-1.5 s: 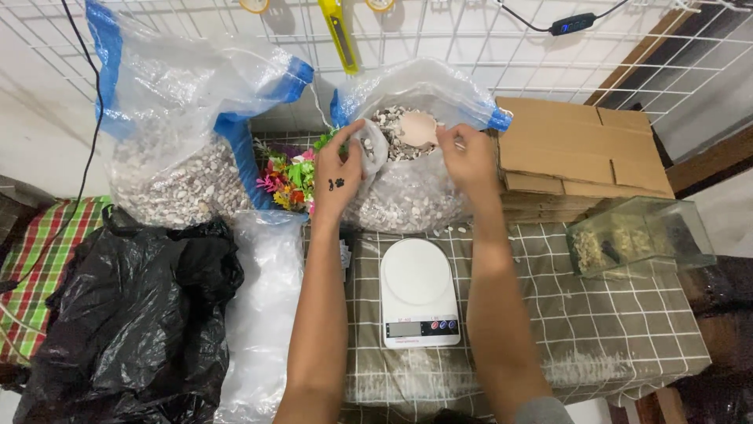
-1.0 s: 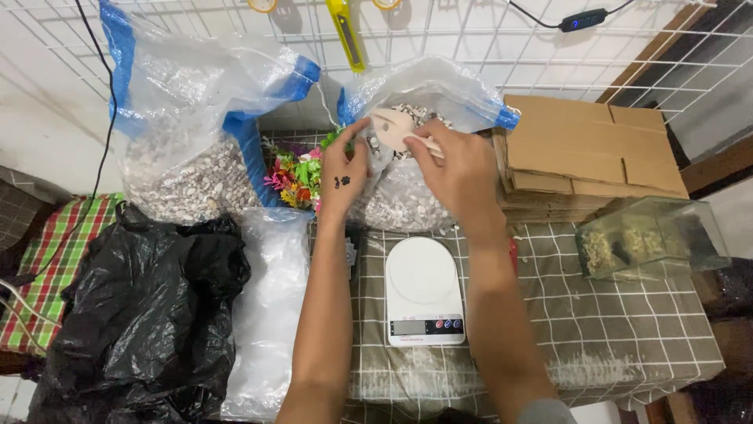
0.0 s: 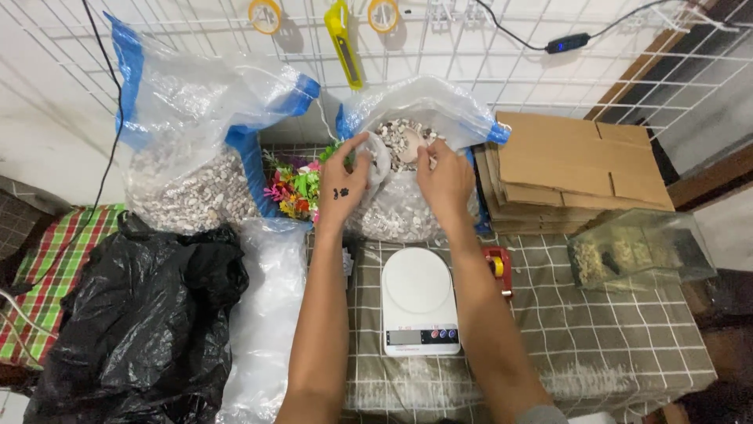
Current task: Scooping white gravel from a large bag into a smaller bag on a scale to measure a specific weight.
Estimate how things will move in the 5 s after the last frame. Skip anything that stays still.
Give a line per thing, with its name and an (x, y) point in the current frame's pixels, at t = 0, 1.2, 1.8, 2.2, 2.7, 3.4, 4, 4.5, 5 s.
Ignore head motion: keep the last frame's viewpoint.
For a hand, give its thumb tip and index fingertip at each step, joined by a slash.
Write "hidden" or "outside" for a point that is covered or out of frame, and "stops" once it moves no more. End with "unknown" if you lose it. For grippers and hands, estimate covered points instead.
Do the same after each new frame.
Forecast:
pale pink plastic scoop: (414, 146) (392, 150) (441, 140) (422, 149) (424, 138) (421, 134) (428, 146) (431, 151) (414, 151)
left hand: (361, 156)/(366, 137) (354, 162)/(363, 138) (354, 163)/(365, 138) (354, 163)/(365, 139) (354, 163)/(365, 140) (353, 163)/(361, 138) (343, 161)/(353, 135) stops
right hand: (419, 150)/(424, 157) (401, 154)/(402, 153) (439, 145)/(448, 151) (429, 148)/(434, 157) (445, 136)/(441, 147) (430, 143)/(433, 137) (443, 147)/(437, 141) (443, 150)/(441, 151) (427, 158)/(426, 160)

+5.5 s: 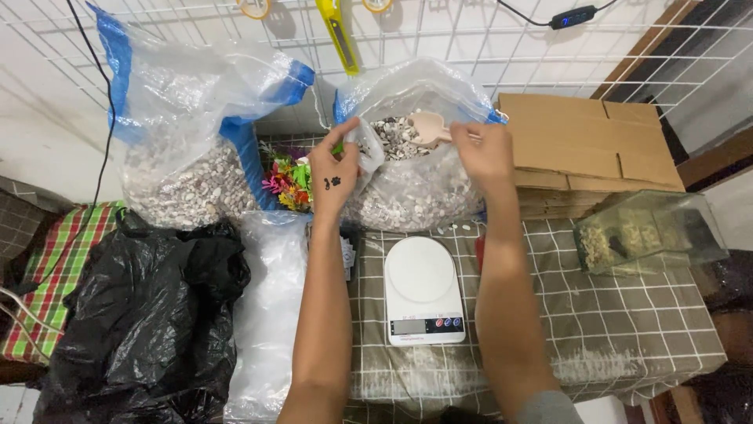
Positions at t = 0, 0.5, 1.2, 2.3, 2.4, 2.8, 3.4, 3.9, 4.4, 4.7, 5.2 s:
pale pink plastic scoop: (435, 130) (411, 138) (405, 136) (446, 133) (437, 130) (424, 128) (437, 124) (401, 137) (400, 130) (411, 118) (400, 138)
left hand: (348, 150)/(357, 121) (364, 149)/(370, 120) (359, 149)/(367, 122) (356, 151)/(363, 123) (356, 150)/(363, 123) (355, 150)/(363, 123) (357, 149)/(365, 121) (358, 151)/(366, 122) (356, 150)/(364, 124) (355, 151)/(364, 126) (340, 148)/(349, 120)
right hand: (455, 127)/(451, 134) (426, 134)/(425, 145) (421, 136)/(421, 141) (454, 128)/(464, 136) (444, 130)/(446, 137) (431, 133)/(430, 139) (457, 126)/(455, 137) (414, 134)/(414, 139) (412, 139)/(406, 131) (419, 134)/(417, 125) (411, 139)/(411, 141)

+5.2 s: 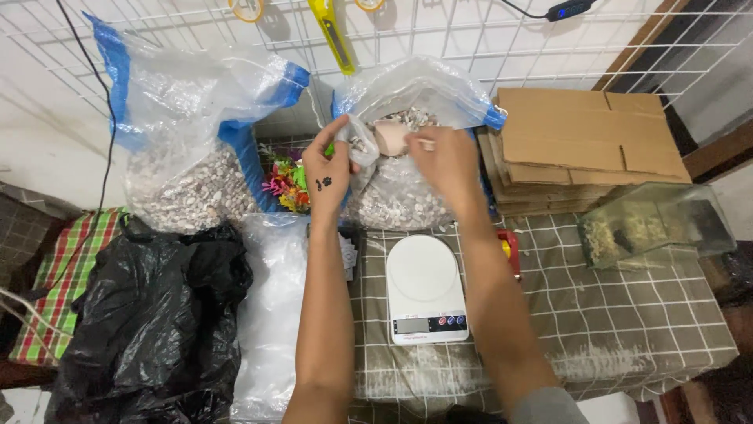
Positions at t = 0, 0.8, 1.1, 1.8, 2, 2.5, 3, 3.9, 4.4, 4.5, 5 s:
pale pink plastic scoop: (398, 138) (420, 131) (433, 123) (394, 135) (392, 136) (429, 139) (411, 133) (400, 138) (385, 132) (399, 120) (394, 137)
left hand: (337, 149)/(345, 121) (341, 149)/(350, 119) (343, 149)/(351, 120) (350, 151)/(356, 124) (348, 150)/(356, 122) (346, 149)/(353, 119) (347, 151)/(354, 120) (351, 153)/(361, 123) (351, 151)/(358, 124) (350, 153)/(359, 123) (341, 151)/(350, 119)
right hand: (408, 138)/(409, 140) (427, 136)/(423, 143) (446, 129)/(444, 138) (408, 135)/(410, 138) (402, 139)/(402, 142) (440, 134)/(450, 145) (417, 137)/(419, 148) (414, 133)/(423, 151) (394, 144)/(397, 144) (404, 136)/(415, 135) (408, 147)/(400, 134)

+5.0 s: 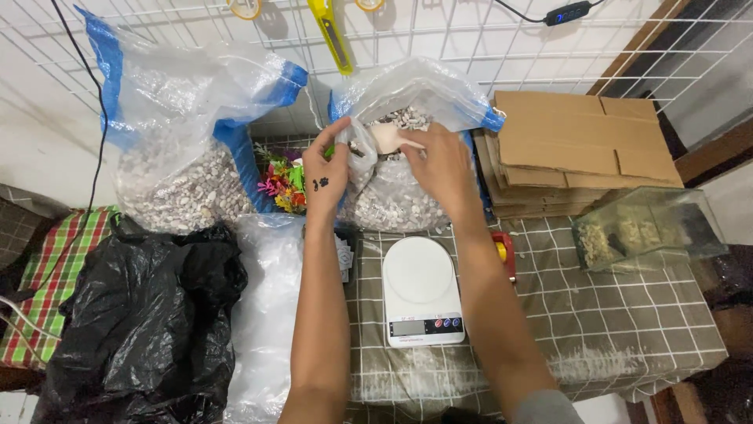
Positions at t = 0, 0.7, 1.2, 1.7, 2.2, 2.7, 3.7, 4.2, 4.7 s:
pale pink plastic scoop: (392, 138) (422, 130) (431, 130) (424, 123) (388, 138) (395, 127) (430, 119) (439, 109) (386, 130)
right hand: (406, 148)/(397, 135) (434, 133)/(434, 139) (443, 131)/(438, 145) (441, 131)/(435, 144) (394, 145)/(398, 148) (404, 135)/(408, 134) (466, 113)/(444, 115) (490, 88)/(455, 97) (399, 138)/(383, 125)

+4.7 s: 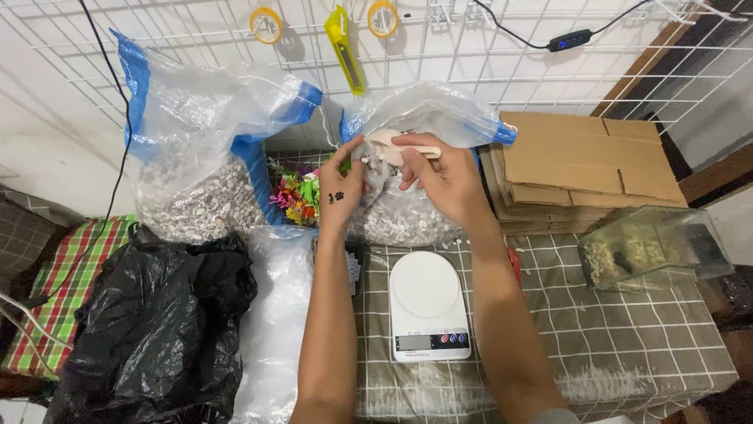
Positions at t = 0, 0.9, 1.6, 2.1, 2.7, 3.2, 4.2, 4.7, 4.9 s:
pale pink plastic scoop: (397, 147) (404, 156) (422, 148) (424, 141) (430, 132) (391, 146) (431, 149) (432, 146) (436, 139)
right hand: (409, 155)/(394, 143) (405, 163)/(398, 153) (419, 139)/(419, 151) (436, 134)/(429, 136) (465, 116)/(445, 121) (399, 157)/(385, 143) (434, 143)/(432, 156) (449, 139)/(438, 139) (459, 132)/(445, 130)

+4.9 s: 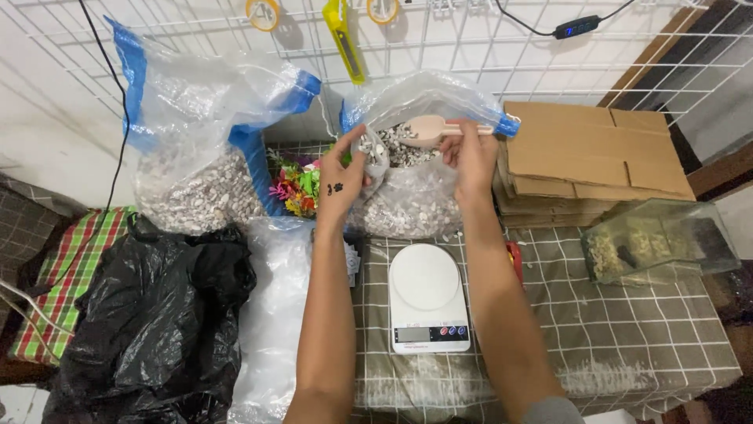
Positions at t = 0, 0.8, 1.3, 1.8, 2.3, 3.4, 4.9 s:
pale pink plastic scoop: (438, 130) (404, 134) (390, 140) (408, 122) (440, 137) hidden (441, 158)
small clear plastic bag: (373, 161) (373, 168) (373, 168) (370, 161) (366, 165) (437, 239) (475, 234)
left hand: (357, 157)/(364, 127) (356, 156)/(363, 127) (353, 156)/(360, 130) (354, 158)/(359, 129) (349, 160)/(362, 131) (442, 197)/(482, 182) (438, 338)/(448, 332)
right hand: (461, 123)/(447, 121) (427, 123)/(412, 125) (404, 134)/(395, 134) (414, 131)/(403, 121) (457, 141)/(475, 113) (443, 226)/(427, 229) (485, 240)/(504, 224)

